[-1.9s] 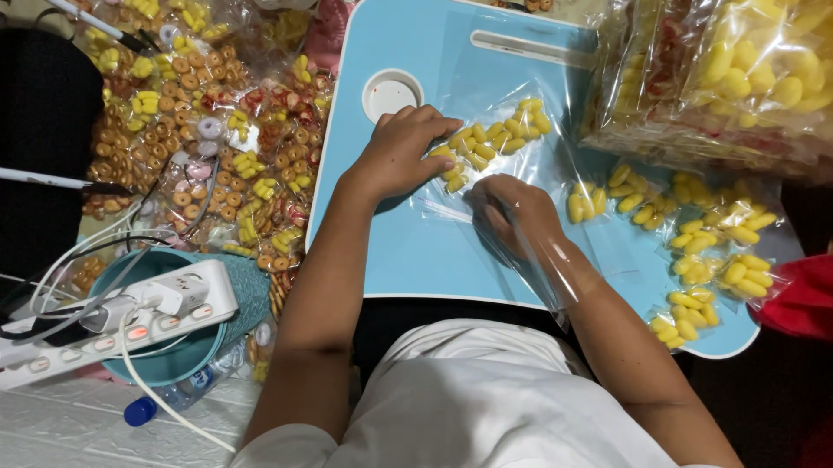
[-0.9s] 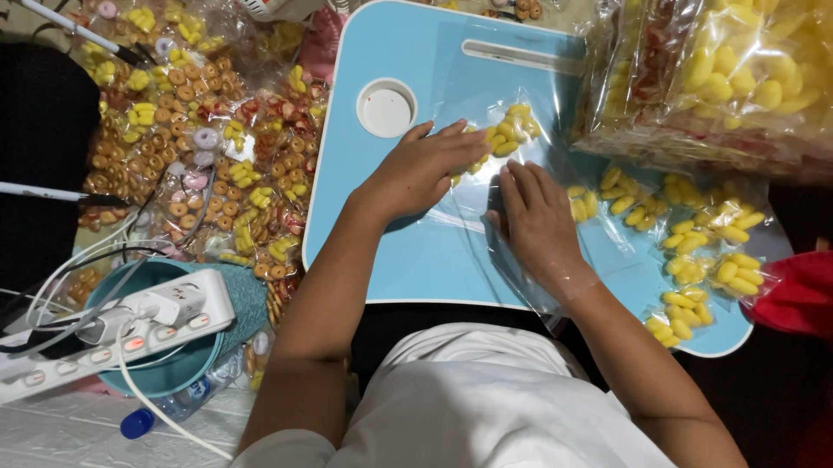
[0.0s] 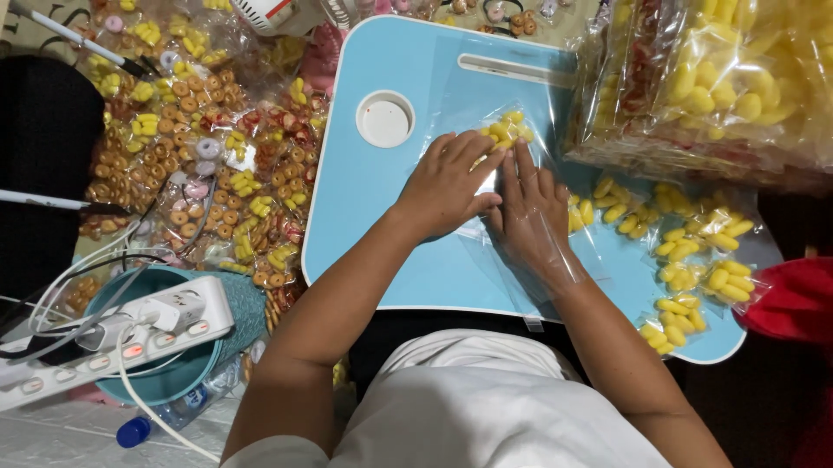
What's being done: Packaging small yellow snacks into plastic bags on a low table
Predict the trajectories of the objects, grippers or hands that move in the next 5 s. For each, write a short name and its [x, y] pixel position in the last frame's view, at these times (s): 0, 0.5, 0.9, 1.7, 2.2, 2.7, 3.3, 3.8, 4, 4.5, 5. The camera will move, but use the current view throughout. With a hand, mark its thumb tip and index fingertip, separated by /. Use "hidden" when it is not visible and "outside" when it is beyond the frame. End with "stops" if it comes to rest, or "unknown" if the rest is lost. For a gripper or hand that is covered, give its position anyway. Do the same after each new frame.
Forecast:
left hand: [503, 198]/[503, 153] [504, 200]/[509, 151] [508, 205]/[509, 153] [519, 223]/[530, 159] [515, 232]/[531, 170] [518, 228]/[533, 162] [519, 234]/[535, 168] [512, 227]/[530, 175] [488, 215]/[516, 158] [456, 144]/[448, 117] [435, 156]/[451, 133]
right hand: [488, 207]/[510, 156] [488, 209]/[509, 157] [488, 207]/[505, 154] [479, 211]/[499, 164] [487, 211]/[502, 161] [483, 207]/[508, 165] [484, 212]/[503, 170] [487, 263]/[491, 214] [527, 311]/[513, 277] [540, 265]/[542, 227] [562, 257]/[540, 243]

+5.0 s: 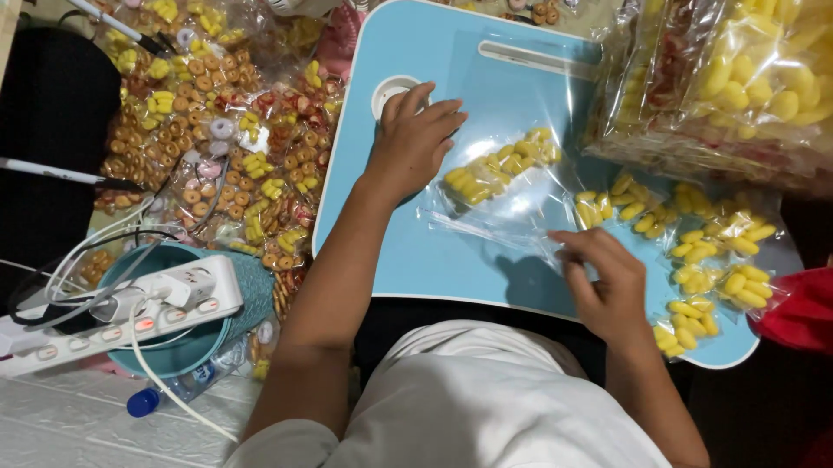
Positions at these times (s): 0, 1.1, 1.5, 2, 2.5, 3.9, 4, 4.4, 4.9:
large clear plastic bag: [514, 195] [517, 161] [514, 162] [516, 160] [517, 159] [517, 157] [516, 155] [517, 157] [509, 154]
small packet of yellow snacks: [592, 208] [590, 208] [606, 228] [606, 238] [551, 286] [531, 134] [531, 131] [552, 117] [540, 119]
small packet of yellow snacks: [629, 196] [629, 196] [629, 196] [629, 196] [629, 196] [629, 196] [629, 196] [629, 196] [642, 215]
left hand: [447, 144]/[465, 121] [489, 172]/[491, 141] [503, 202]/[503, 185] [513, 238]/[501, 228] [531, 228]/[519, 224] [512, 169]/[509, 119] [511, 170]/[509, 119] [515, 174]/[506, 119] [501, 163]/[487, 120]
right hand: [572, 251]/[550, 236] [606, 224]/[602, 200] [598, 244]/[614, 212] [621, 248]/[613, 235] [564, 283]/[557, 284] [488, 197]/[503, 158] [486, 185]/[501, 145] [494, 176]/[517, 135] [632, 243]/[637, 220]

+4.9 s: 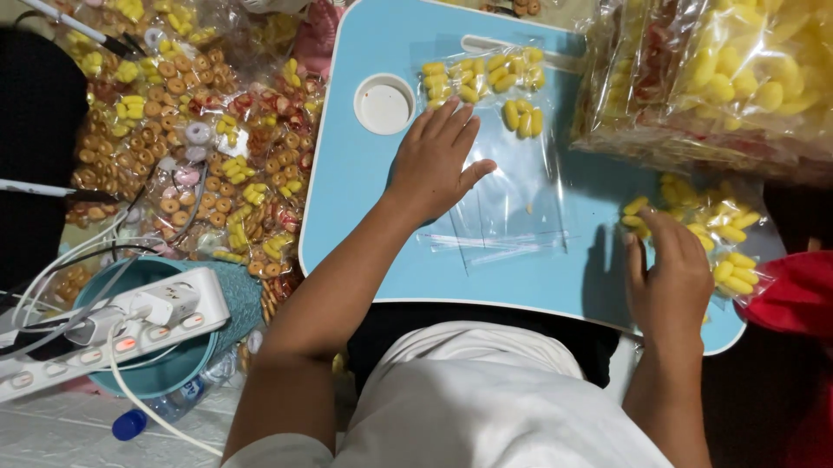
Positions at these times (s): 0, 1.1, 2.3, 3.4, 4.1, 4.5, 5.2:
small packet of yellow snacks: [522, 118] [522, 118] [522, 118] [522, 118] [522, 118] [522, 118] [541, 118]
small packet of yellow snacks: [636, 216] [601, 216] [555, 277] [520, 157] [501, 145] [504, 135] [519, 122]
left hand: [492, 163]/[475, 119] [538, 176]/[513, 122] [520, 231]/[505, 223] [544, 206]/[521, 204] [483, 131]/[491, 87] [486, 128]/[491, 88] [493, 141]/[500, 102]
right hand: [624, 240]/[629, 216] [596, 238]/[601, 206] [583, 273]/[574, 247] [530, 206]/[540, 160] [510, 197]/[507, 171] [481, 212]/[494, 168] [465, 199]/[496, 143]

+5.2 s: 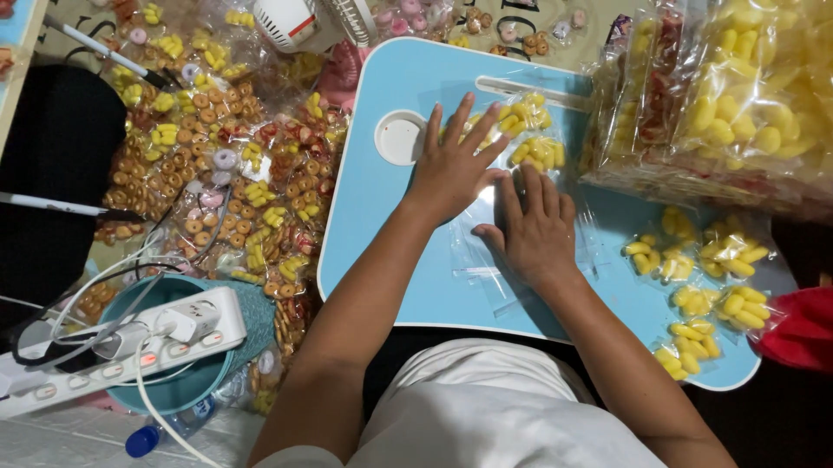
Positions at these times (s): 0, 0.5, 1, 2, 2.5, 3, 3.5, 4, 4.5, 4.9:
small packet of yellow snacks: [675, 265] [675, 265] [692, 267] [726, 271] [572, 302] [537, 247] [511, 232] [495, 184] [497, 180] [500, 172]
small packet of yellow snacks: [643, 254] [643, 254] [616, 254] [641, 255] stops
left hand: [501, 173]/[508, 138] [513, 196]/[527, 158] [507, 194]/[525, 159] [511, 194]/[528, 155] [516, 195]/[531, 155] [519, 190]/[529, 157] [497, 149]/[499, 124] [492, 149]/[497, 128] stops
right hand: [474, 227]/[504, 176] [524, 287]/[518, 255] [620, 278]/[619, 249] [709, 291]/[720, 273] [585, 304]/[584, 265] [551, 264]/[560, 225] [529, 248]/[520, 216] [509, 212]/[513, 176] [496, 217]/[483, 197] [504, 208]/[491, 192]

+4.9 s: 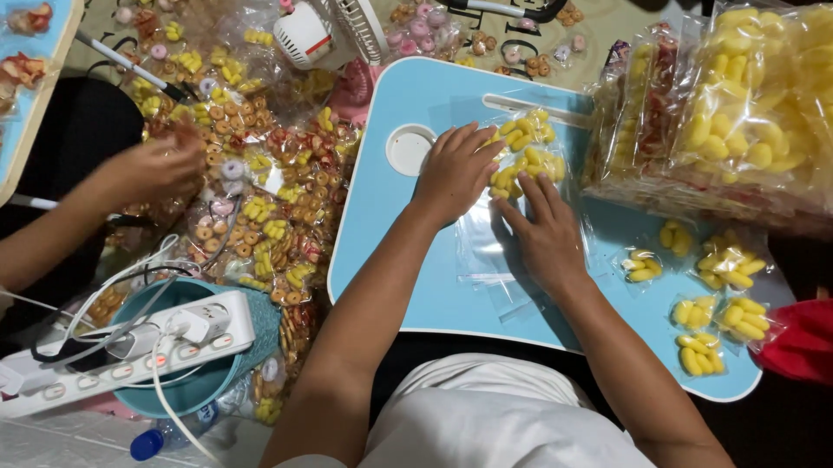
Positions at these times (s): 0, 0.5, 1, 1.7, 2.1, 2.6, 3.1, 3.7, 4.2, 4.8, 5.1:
small packet of yellow snacks: [642, 266] [642, 266] [642, 266] [642, 266] [642, 266] [642, 266] [642, 266] [642, 266] [642, 266] [642, 266] [613, 254]
small packet of yellow snacks: [694, 312] [694, 312] [694, 312] [694, 312] [694, 312] [694, 312] [694, 312] [694, 312] [694, 312] [692, 307] [645, 281]
small packet of yellow snacks: [700, 354] [700, 354] [700, 354] [700, 354] [700, 354] [700, 354] [700, 354] [700, 354] [700, 354] [690, 344] [646, 305]
small packet of yellow snacks: [746, 319] [746, 319] [746, 319] [746, 319] [746, 319] [746, 319] [746, 319] [746, 319] [746, 319] [763, 312] [743, 315]
left hand: [494, 165]/[503, 146] [497, 164]/[502, 145] [499, 165]/[502, 146] [498, 166]/[502, 145] [498, 166]/[502, 147] [495, 165]/[502, 145] [496, 170]/[502, 147] [497, 172]/[503, 145] [484, 181]/[503, 146] stops
right hand: [508, 219]/[496, 204] [499, 214]/[496, 202] [510, 209]/[502, 196] [516, 219]/[513, 202] [506, 221]/[506, 196] [514, 225]/[502, 211] [516, 216]/[516, 194] [501, 230]/[501, 212] [501, 229]/[510, 201] [651, 349]/[692, 295] [631, 304]/[655, 276]

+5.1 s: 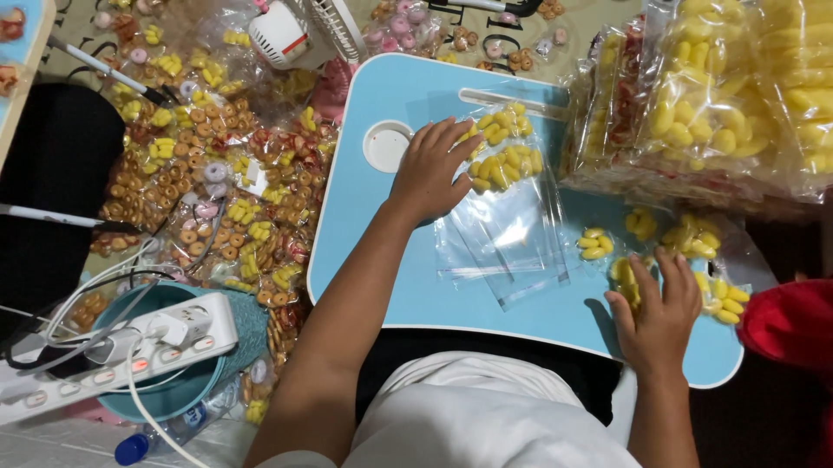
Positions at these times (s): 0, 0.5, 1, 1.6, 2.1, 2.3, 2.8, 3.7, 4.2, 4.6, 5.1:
small packet of yellow snacks: [627, 269] [627, 252] stops
right hand: [615, 292]/[637, 263] [654, 287]/[672, 265] [653, 275]/[666, 261] stops

